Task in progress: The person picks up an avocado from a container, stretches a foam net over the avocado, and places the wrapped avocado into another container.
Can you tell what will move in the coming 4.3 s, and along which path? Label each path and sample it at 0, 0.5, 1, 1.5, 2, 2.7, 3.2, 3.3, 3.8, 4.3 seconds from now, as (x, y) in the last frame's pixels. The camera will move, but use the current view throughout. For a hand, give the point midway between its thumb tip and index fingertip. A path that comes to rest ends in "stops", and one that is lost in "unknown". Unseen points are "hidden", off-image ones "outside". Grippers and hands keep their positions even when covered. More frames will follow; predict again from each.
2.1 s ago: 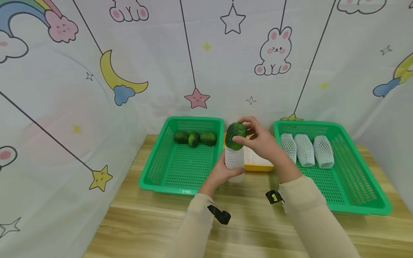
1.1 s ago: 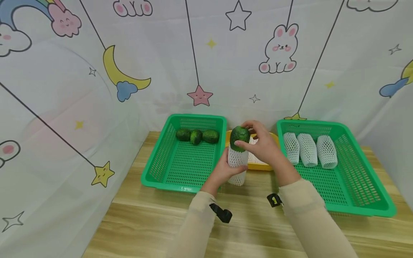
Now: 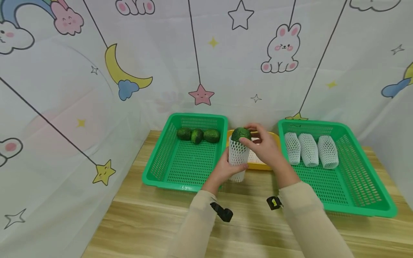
green avocado: (241, 139) (239, 145) (241, 140) (239, 149) (237, 152) (237, 154) (237, 156) (237, 157) (240, 157) (241, 152)
right hand: (239, 133) (237, 137) (240, 132) (235, 142) (233, 149) (232, 152) (231, 152) (231, 152) (238, 143) (243, 137)

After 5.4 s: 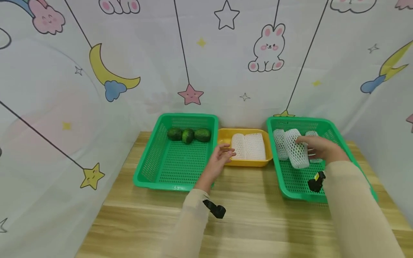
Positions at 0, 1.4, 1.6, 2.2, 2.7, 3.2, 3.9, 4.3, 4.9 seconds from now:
green avocado: (296, 149) (288, 161) stops
white foam net: (296, 149) (289, 160) stops
green avocado: (203, 135) (203, 135) (203, 135) (203, 135) (203, 135) (205, 143) (205, 132) (217, 137) (235, 154)
left hand: (227, 148) (217, 144) (213, 147) unknown
right hand: (291, 140) (286, 134) (277, 147) (272, 161) stops

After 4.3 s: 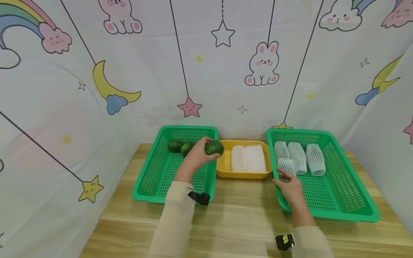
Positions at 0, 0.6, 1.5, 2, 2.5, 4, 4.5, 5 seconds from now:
green avocado: (214, 148) (232, 165) (245, 187) (243, 189) (240, 190) (240, 190) (239, 189) hidden
white foam net: (239, 158) (239, 158) (239, 158) (239, 158) (239, 158) (227, 162) (222, 157) (224, 161)
left hand: (213, 147) (231, 163) (241, 183) (238, 180) (215, 171) (229, 162) (223, 161) (225, 162)
right hand: (272, 172) (272, 172) (272, 172) (271, 172) (249, 153) (233, 157) (239, 180) unknown

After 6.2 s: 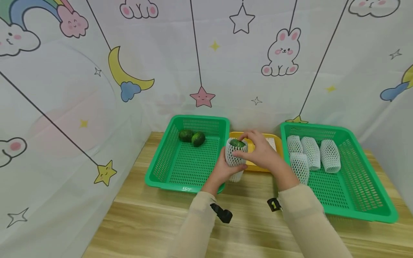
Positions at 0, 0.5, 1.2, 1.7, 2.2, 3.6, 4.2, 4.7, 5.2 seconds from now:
green avocado: (237, 150) (236, 153) (237, 154) (237, 156) (238, 154) (319, 172) stops
white foam net: (236, 159) (235, 160) (237, 160) (236, 162) (238, 157) (319, 173) stops
left hand: (235, 154) (235, 153) (235, 152) (236, 152) (236, 153) (235, 152) (236, 152) (219, 125) (199, 133)
right hand: (232, 147) (228, 153) (230, 150) (231, 150) (236, 139) (318, 167) unknown

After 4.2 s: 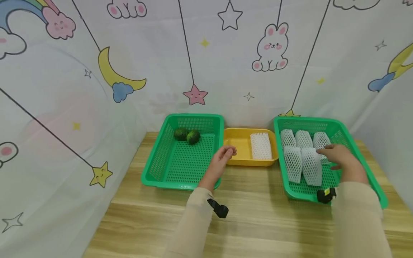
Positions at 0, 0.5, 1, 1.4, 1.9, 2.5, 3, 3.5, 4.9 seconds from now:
green avocado: (193, 137) (193, 137) (193, 137) (195, 139) (195, 153) (206, 145) (222, 143) (235, 146) (255, 182)
left hand: (229, 148) (212, 122) (194, 131) (196, 142) (196, 151) (206, 144) (222, 142) (235, 144) (253, 180)

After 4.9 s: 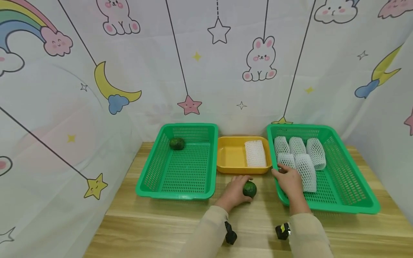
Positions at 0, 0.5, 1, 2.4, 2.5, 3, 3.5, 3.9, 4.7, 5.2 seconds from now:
green avocado: (249, 189) (245, 189) (245, 189) (245, 189) (245, 189) (244, 188) (246, 130) (229, 143) (231, 154) (230, 159)
white foam net: (255, 153) (255, 153) (251, 148) (237, 152) (235, 154) (229, 159) (228, 160) (229, 163) (231, 168) (231, 166)
left hand: (248, 187) (235, 164) (213, 165) (224, 155) (229, 156) stops
right hand: (271, 165) (271, 166) (243, 151) (242, 151) (241, 155) (244, 181) (248, 133) (225, 138) (226, 148) (226, 153)

